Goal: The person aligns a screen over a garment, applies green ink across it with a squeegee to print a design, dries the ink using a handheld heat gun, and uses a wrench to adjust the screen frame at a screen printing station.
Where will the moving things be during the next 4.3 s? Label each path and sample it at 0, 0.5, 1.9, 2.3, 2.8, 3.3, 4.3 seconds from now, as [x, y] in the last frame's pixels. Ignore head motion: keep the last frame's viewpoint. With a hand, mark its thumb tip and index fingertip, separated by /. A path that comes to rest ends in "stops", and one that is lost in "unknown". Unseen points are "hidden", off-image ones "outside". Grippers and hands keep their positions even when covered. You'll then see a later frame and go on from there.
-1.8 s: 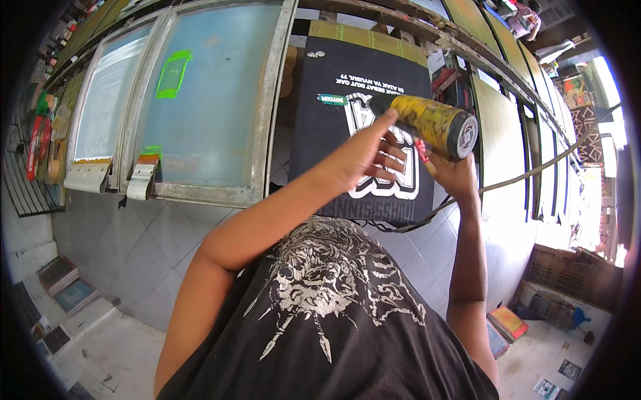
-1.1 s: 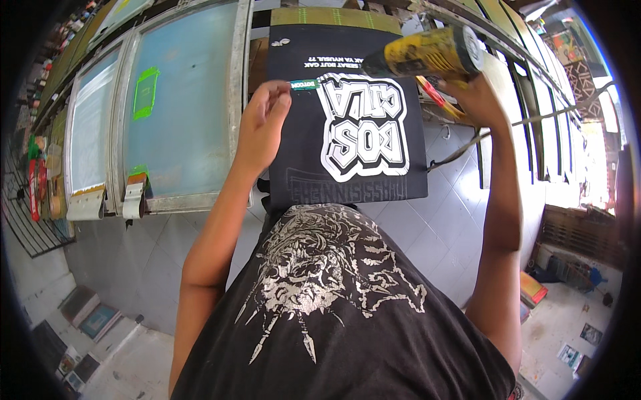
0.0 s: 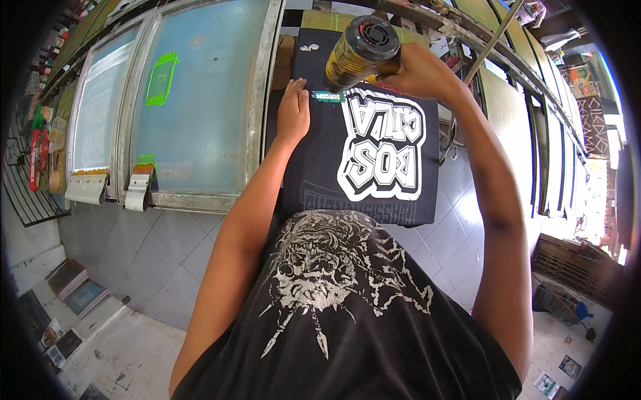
yellow and black heat gun: [362, 54] [366, 57] [366, 59] [367, 60] [372, 66] [377, 67] [383, 71]
right hand: [386, 81]/[379, 57] [393, 83]/[388, 62] [389, 84]/[384, 63] [389, 84]/[391, 70] [399, 92]/[394, 71] [400, 91]/[396, 72] [401, 96]/[402, 79]

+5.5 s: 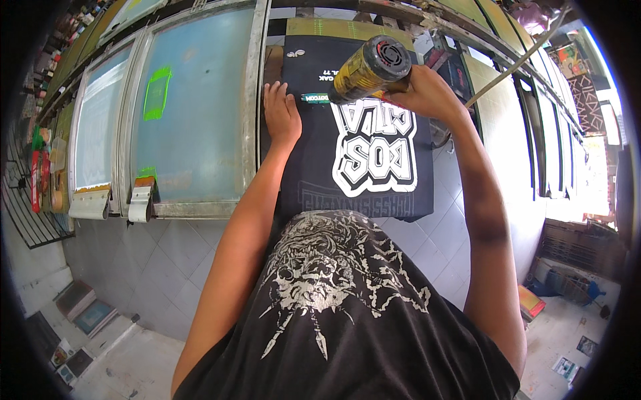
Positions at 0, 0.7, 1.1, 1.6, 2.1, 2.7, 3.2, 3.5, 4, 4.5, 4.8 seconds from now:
yellow and black heat gun: [371, 70] [453, 204] [475, 222] [489, 198] [522, 155] stops
left hand: [291, 95]/[285, 83] [475, 221]/[462, 220] [485, 244]/[478, 228] [503, 228]/[502, 204] [494, 195]/[491, 170] [391, 249]/[391, 236] [368, 249]/[366, 240] [348, 256]/[343, 250] [291, 287]/[287, 289] [253, 272]/[253, 272] [236, 274]/[238, 277]
right hand: [393, 95]/[395, 79] [449, 243]/[468, 229] [467, 265]/[484, 247] [503, 233]/[513, 220] [530, 202]/[526, 210] [524, 167]/[523, 173] [520, 162]/[521, 163] [521, 164]/[525, 163] [517, 162]/[533, 162] [520, 164]/[539, 169] [503, 157]/[525, 155]

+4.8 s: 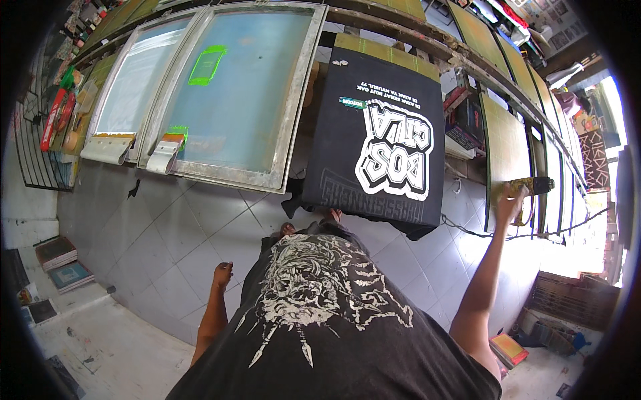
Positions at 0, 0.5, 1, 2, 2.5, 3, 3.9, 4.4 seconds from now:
left hand: [231, 262]/[232, 266] [253, 257]/[253, 259] [249, 265]/[251, 267] [247, 260]/[249, 263] [248, 259]/[249, 261] [250, 260]/[251, 261] [255, 262]/[257, 264] [258, 265]/[260, 270]
right hand: [507, 184]/[527, 184] [360, 124]/[375, 100] [351, 124]/[358, 100] [360, 140]/[368, 117] [360, 129]/[369, 108] [359, 124]/[365, 102] [355, 119]/[359, 97] [354, 112]/[368, 89]

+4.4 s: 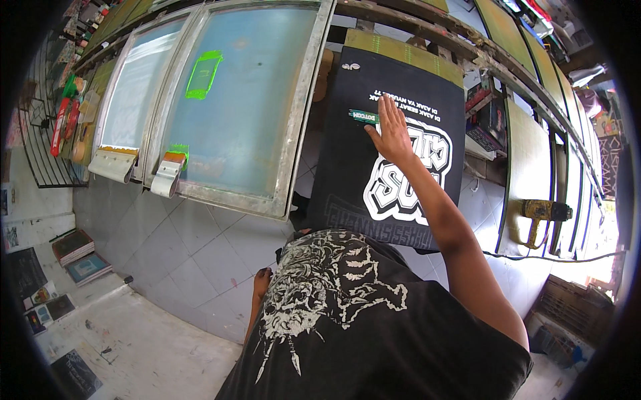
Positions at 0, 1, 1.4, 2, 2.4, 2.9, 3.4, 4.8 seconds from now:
large blue printing screen with green ink: [244, 105] [244, 105] [244, 105] [244, 105] [244, 105] [244, 105] [245, 98] [352, 162]
small metal squeegee with orange blade: [168, 174] [168, 174] [168, 174] [168, 174] [168, 174] [168, 174] [168, 174] [272, 251]
left hand: [269, 268]/[271, 272] [260, 276]/[262, 276] [249, 284]/[251, 285] [254, 277]/[257, 277] [208, 256]/[212, 255] [147, 193]/[156, 186] [152, 176]/[160, 172] [222, 217]/[230, 221]
right hand: [367, 126]/[383, 99] [361, 127]/[376, 99] [378, 77]/[399, 60] [364, 74]/[377, 62] [396, 64]/[403, 61] [273, 198]/[299, 180] [296, 172]/[317, 174] [428, 264]/[426, 263]

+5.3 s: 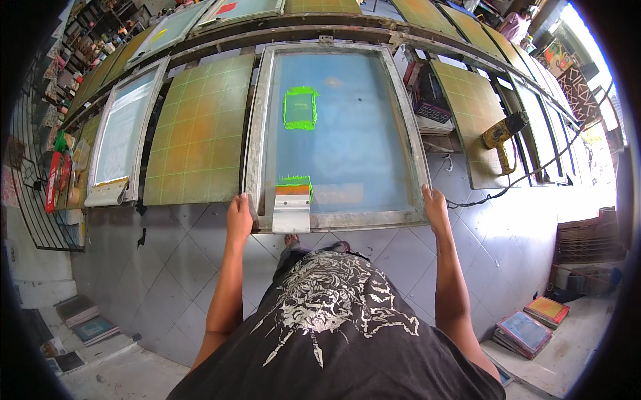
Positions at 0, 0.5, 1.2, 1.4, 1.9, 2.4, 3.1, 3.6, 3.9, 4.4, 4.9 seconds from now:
large blue printing screen with green ink: [335, 134] [337, 126] [336, 127] [334, 124] [334, 123] [334, 127] [327, 116] [338, 142] [339, 144] [332, 115] [333, 115]
left hand: [242, 193]/[246, 203] [250, 184]/[251, 192] [255, 187]/[247, 191] [258, 188]/[251, 190] [267, 199]/[262, 192] [267, 201]/[263, 194] [263, 76]/[259, 73] [272, 43]/[272, 49] stops
right hand: [425, 185]/[426, 194] [426, 176]/[427, 184] [420, 179]/[427, 182] [422, 179]/[430, 179] [425, 196]/[440, 185] [315, 233]/[306, 203] [419, 191]/[434, 180] [434, 220]/[449, 213] [426, 216]/[446, 211] [423, 217]/[443, 212] [421, 220]/[441, 210]

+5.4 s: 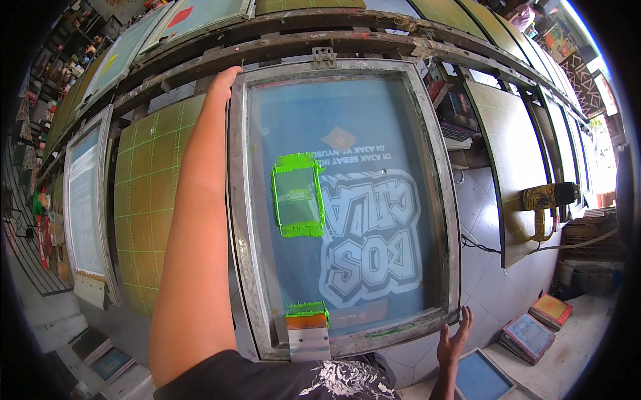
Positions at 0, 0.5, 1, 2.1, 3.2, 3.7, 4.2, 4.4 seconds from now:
left hand: [241, 68]/[243, 73] [222, 74]/[214, 82] [179, 337]/[181, 333] [250, 342]/[259, 332] [232, 336]/[232, 328] [178, 222]/[185, 217] [159, 160]/[169, 163] [164, 132]/[174, 138]
right hand: [444, 324]/[466, 308] [468, 142]/[467, 136] [394, 60]/[396, 63] [243, 71]/[254, 64] [243, 70]/[251, 66] [240, 60]/[249, 58] [270, 86]/[291, 73] [282, 97]/[309, 84]

